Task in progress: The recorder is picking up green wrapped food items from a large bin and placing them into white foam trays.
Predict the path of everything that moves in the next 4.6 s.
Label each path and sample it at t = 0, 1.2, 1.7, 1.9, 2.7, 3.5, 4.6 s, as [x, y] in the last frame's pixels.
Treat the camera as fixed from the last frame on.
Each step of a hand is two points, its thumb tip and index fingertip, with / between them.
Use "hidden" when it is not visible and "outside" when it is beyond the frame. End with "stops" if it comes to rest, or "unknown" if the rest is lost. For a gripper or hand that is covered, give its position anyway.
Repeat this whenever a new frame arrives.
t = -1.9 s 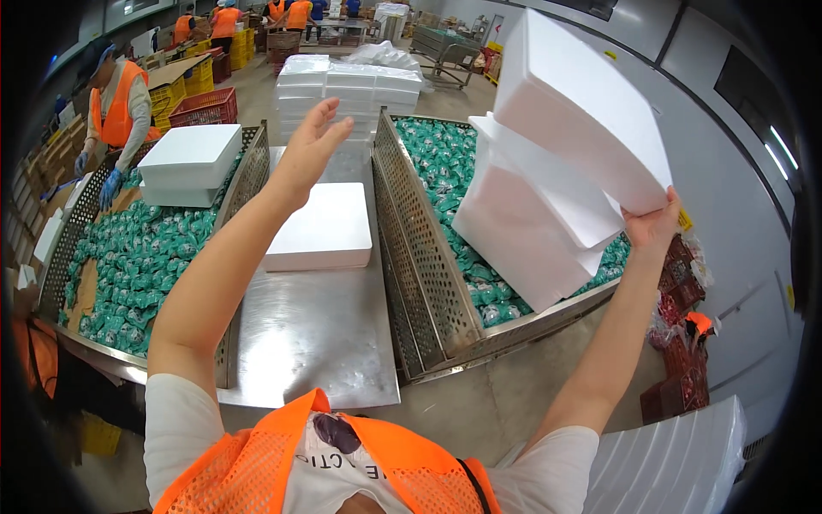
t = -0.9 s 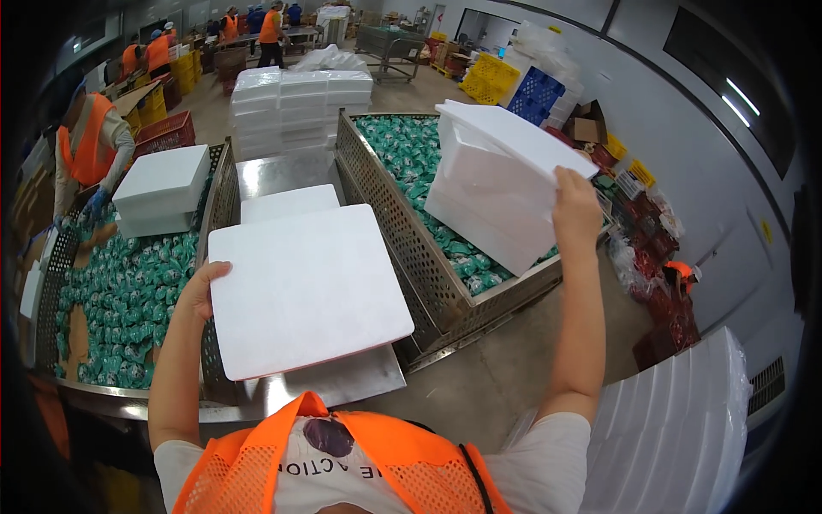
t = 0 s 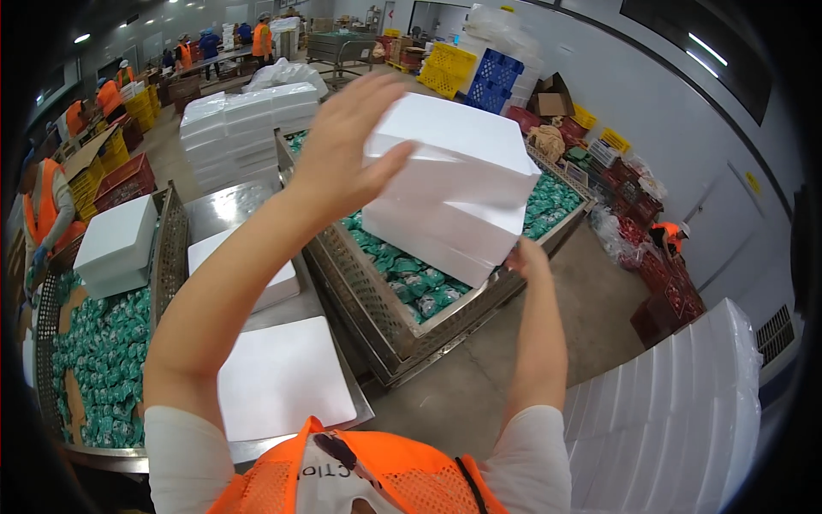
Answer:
white foam tray: [283, 382] [283, 382] [283, 382] [266, 380] [282, 410] [105, 381] [254, 393]
white foam lid: hidden hidden hidden hidden [235, 402] [337, 399] hidden
stack of white foam trays: [452, 180] [458, 169] [441, 177] [431, 181] stops
left hand: [399, 148]/[401, 89] [427, 229]/[444, 223] [245, 282]/[255, 275] [203, 366]/[195, 354] [225, 450]/[212, 420] [103, 454]/[93, 408] [141, 411]/[133, 395]
right hand: [520, 230]/[513, 234] [486, 167]/[493, 117] [460, 176]/[467, 122] [350, 360]/[334, 313] [347, 424]/[355, 388] [353, 354]/[363, 332] [302, 331]/[304, 312]

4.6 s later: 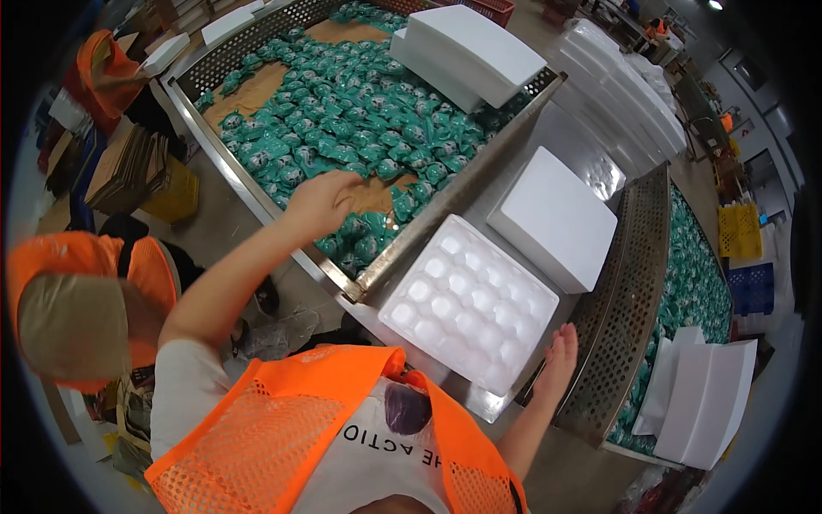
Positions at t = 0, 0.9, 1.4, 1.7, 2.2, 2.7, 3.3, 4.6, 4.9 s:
green wrapped food packet: hidden hidden hidden hidden [378, 166] [500, 201] [558, 322] [509, 294] [487, 287]
green wrapped food packet: hidden hidden hidden [362, 179] [361, 152] [361, 115] [510, 251] [480, 273] [442, 272]
left hand: [352, 208]/[360, 185] [364, 187]/[369, 181] [354, 193]/[360, 186] [350, 192]/[362, 172] [343, 214]/[359, 210] [360, 115]/[364, 104] [522, 244]/[515, 243] [491, 332]/[501, 289] [472, 334]/[474, 285]
right hand: [555, 338]/[567, 325] [413, 215]/[415, 197] [386, 224]/[394, 201] [388, 224]/[393, 204] [387, 162]/[382, 153] [519, 213]/[508, 184] [580, 341]/[567, 317] [506, 288]/[491, 277] [498, 316]/[484, 285]

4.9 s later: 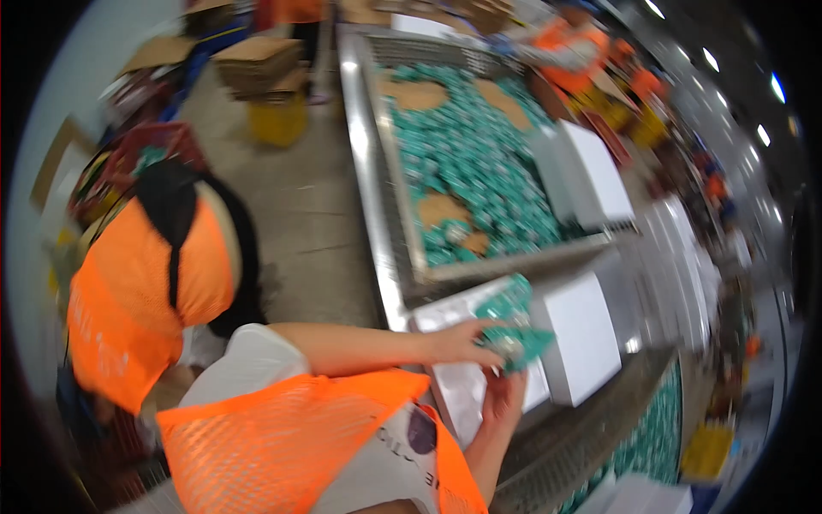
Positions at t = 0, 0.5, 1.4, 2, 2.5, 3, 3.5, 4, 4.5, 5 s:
green wrapped food packet: [520, 344] [482, 304] [509, 407] [494, 398] [497, 398] [533, 397] [528, 378] [531, 386] [537, 379] [537, 379]
green wrapped food packet: [503, 308] [447, 277] [486, 344] [480, 340] [480, 339] [481, 341] [482, 340] [483, 343] [488, 335] [391, 279]
left hand: [496, 366]/[514, 335] [456, 328]/[471, 307] [483, 333]/[490, 341] [474, 332]/[480, 334] [474, 331]/[480, 332] [474, 327]/[480, 330] [475, 325]/[480, 329] [475, 333]/[481, 332] [475, 352]/[478, 289] [371, 293]/[389, 282]
right hand: [517, 368]/[516, 344] [467, 332]/[474, 316] [521, 408]/[522, 400] [498, 411]/[503, 400] [484, 416]/[498, 394] [535, 411]/[540, 396] [527, 392]/[529, 384] [526, 396]/[534, 391] [504, 358]/[507, 343] [471, 301]/[483, 269]

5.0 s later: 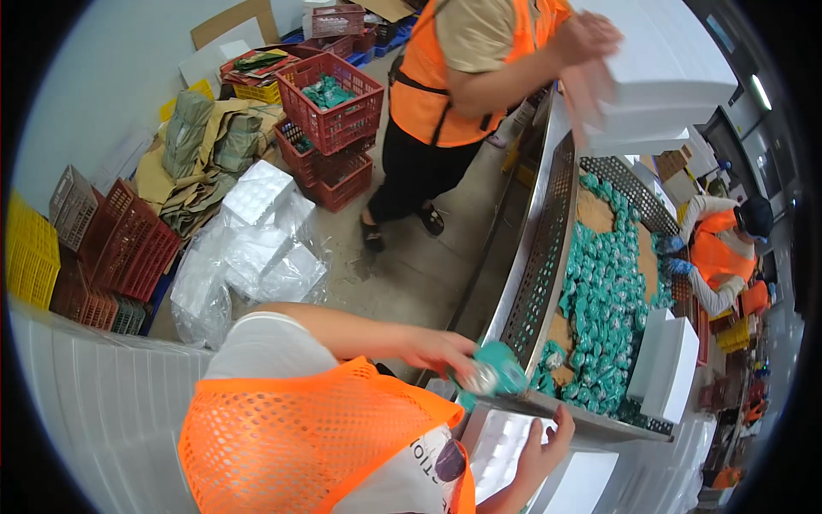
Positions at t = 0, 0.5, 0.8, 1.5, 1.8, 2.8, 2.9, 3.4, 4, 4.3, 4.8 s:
green wrapped food packet: [491, 373] [305, 213] [297, 170] hidden hidden hidden hidden hidden hidden hidden hidden
green wrapped food packet: hidden hidden hidden hidden hidden [586, 385] [582, 382] [577, 357] [599, 395] outside [491, 504]
green wrapped food packet: hidden hidden hidden hidden hidden [551, 370] [554, 359] [609, 309] [610, 311] [648, 337] [556, 490]
left hand: [469, 375]/[485, 371] [303, 204]/[306, 208] [300, 167]/[299, 168] [344, 265]/[345, 269] [412, 278]/[429, 285] [542, 364]/[544, 353] [547, 351]/[558, 344] [612, 311]/[607, 309] [615, 312]/[610, 306] [636, 343]/[654, 330] [562, 486]/[564, 487]
right hand: [533, 425]/[559, 407] [505, 369]/[542, 345] [521, 405]/[564, 399] [522, 390]/[552, 382] [500, 378]/[538, 370] [580, 415]/[589, 409] [580, 392]/[587, 389] [580, 361]/[573, 366] [605, 408]/[595, 404] outside [491, 511]/outside

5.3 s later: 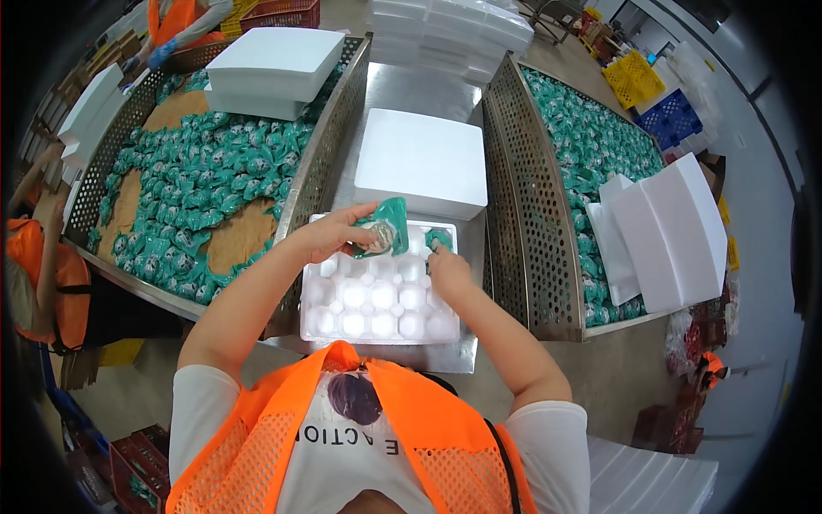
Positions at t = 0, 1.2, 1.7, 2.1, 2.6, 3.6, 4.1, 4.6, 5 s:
green wrapped food packet: [381, 230] [420, 233] [421, 233] [427, 240] [429, 237] [363, 229] [317, 224] [317, 224] hidden
white foam lid: [276, 51] [276, 51] [276, 51] [276, 51] [276, 51] [205, 345] [164, 313] [195, 167] [213, 169]
left hand: [372, 241]/[382, 211] [412, 236]/[416, 221] [412, 232]/[414, 222] [414, 237]/[416, 223] [413, 247]/[415, 233] [296, 252]/[301, 249] [262, 251]/[272, 253] [229, 263]/[239, 249] [187, 206]/[204, 201]
right hand: [433, 270]/[435, 258] [436, 261]/[435, 255] [439, 262]/[434, 256] [430, 287]/[435, 258] [430, 287]/[437, 260] [366, 228]/[356, 200] [249, 346]/[189, 309] [227, 191]/[231, 183] [269, 137]/[282, 126]

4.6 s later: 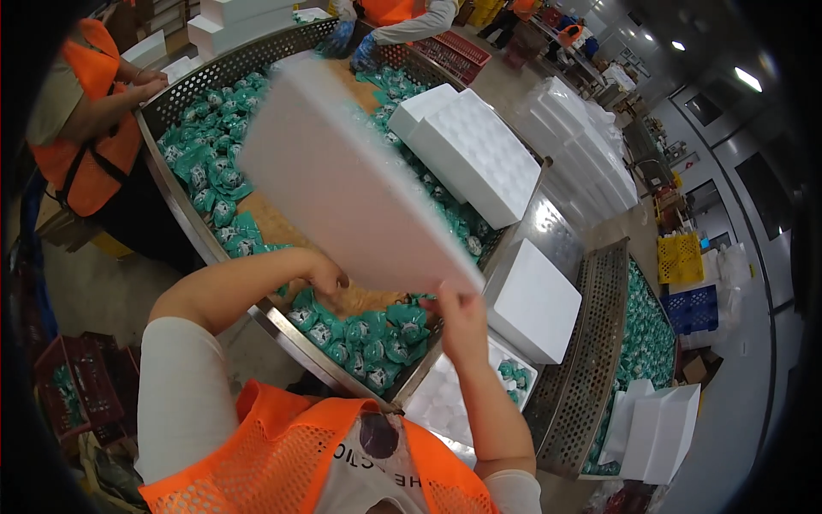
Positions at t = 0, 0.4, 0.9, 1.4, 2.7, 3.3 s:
white foam lid: [353, 186] [363, 195] [372, 162] [435, 135] hidden hidden
white foam tray: [478, 157] [478, 157] [513, 115] [486, 107] [460, 127] [460, 127]
green wrapped food packet: hidden hidden hidden hidden [413, 260] [520, 388]
green wrapped food packet: hidden hidden hidden hidden [295, 240] [485, 350]
left hand: [333, 302]/[344, 289] [328, 225]/[340, 226] [345, 203]/[353, 197] [422, 172]/[402, 162] [300, 238]/[307, 222] [482, 330]/[486, 325]
right hand: [433, 284]/[428, 268] [451, 223]/[463, 217] [527, 166]/[534, 159] [490, 159]/[495, 143] [433, 254]/[423, 244] [538, 390]/[526, 367]

